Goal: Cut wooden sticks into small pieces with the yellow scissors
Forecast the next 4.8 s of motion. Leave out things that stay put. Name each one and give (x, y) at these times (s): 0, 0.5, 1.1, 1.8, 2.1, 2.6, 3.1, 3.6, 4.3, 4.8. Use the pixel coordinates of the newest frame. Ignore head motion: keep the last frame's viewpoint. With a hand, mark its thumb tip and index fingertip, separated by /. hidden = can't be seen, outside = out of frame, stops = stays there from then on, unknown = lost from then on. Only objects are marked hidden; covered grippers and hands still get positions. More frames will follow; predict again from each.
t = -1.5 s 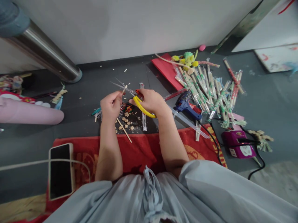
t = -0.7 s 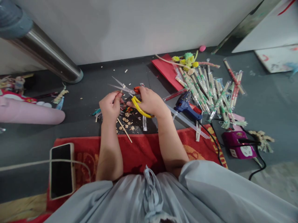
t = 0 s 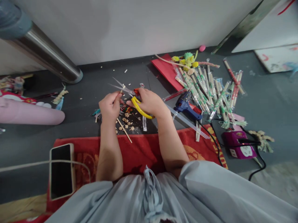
left hand: (120, 94)/(123, 95) (120, 94)/(123, 99) (120, 94)/(123, 102) (121, 95)/(124, 96) (120, 94)/(123, 96) (120, 94)/(123, 97) (120, 94)/(123, 99) (118, 94)/(122, 95) (117, 93)/(121, 97) (121, 95)/(123, 100)

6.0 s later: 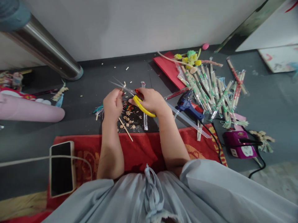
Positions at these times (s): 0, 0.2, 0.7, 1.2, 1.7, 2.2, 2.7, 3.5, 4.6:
thin wooden stick: (123, 89) (123, 88) (122, 87) (124, 88) (124, 90) (124, 89) (124, 89) (124, 89) (119, 84)
left hand: (122, 91)/(124, 97) (121, 92)/(124, 97) (119, 89)/(125, 96) (121, 90)/(125, 97) (122, 90)/(125, 96) (122, 90)/(125, 98) (122, 90)/(125, 97) (123, 91)/(126, 97) (107, 87)/(114, 82)
right hand: (128, 100)/(138, 98) (128, 100)/(138, 99) (127, 103)/(135, 91) (128, 102)/(136, 91) (128, 101)/(135, 91) (128, 103)/(136, 92) (129, 102)/(136, 92) (129, 102)/(136, 92) (127, 94)/(137, 95)

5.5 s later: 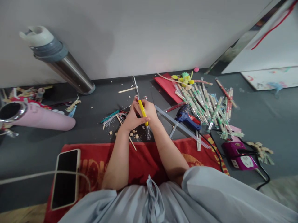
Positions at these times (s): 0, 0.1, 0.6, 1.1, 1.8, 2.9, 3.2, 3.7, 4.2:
yellow-handled scissors: (139, 100) (140, 100) (139, 100) (139, 99) (146, 97) (151, 120) (152, 126) (148, 133) (149, 134)
thin wooden stick: (127, 90) (127, 90) (128, 90) (127, 89) (132, 88) (136, 112) (137, 118) (137, 118) (134, 132)
right hand: (133, 102)/(136, 108) (134, 102)/(137, 108) (134, 102)/(137, 107) (132, 101)/(136, 106) (139, 99)/(145, 107) unknown

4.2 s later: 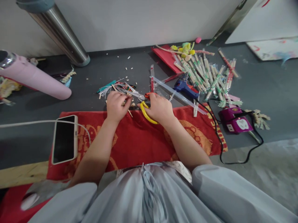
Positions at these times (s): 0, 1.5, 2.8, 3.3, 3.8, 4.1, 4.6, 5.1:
left hand: (131, 99)/(129, 99) (132, 102)/(132, 103) stops

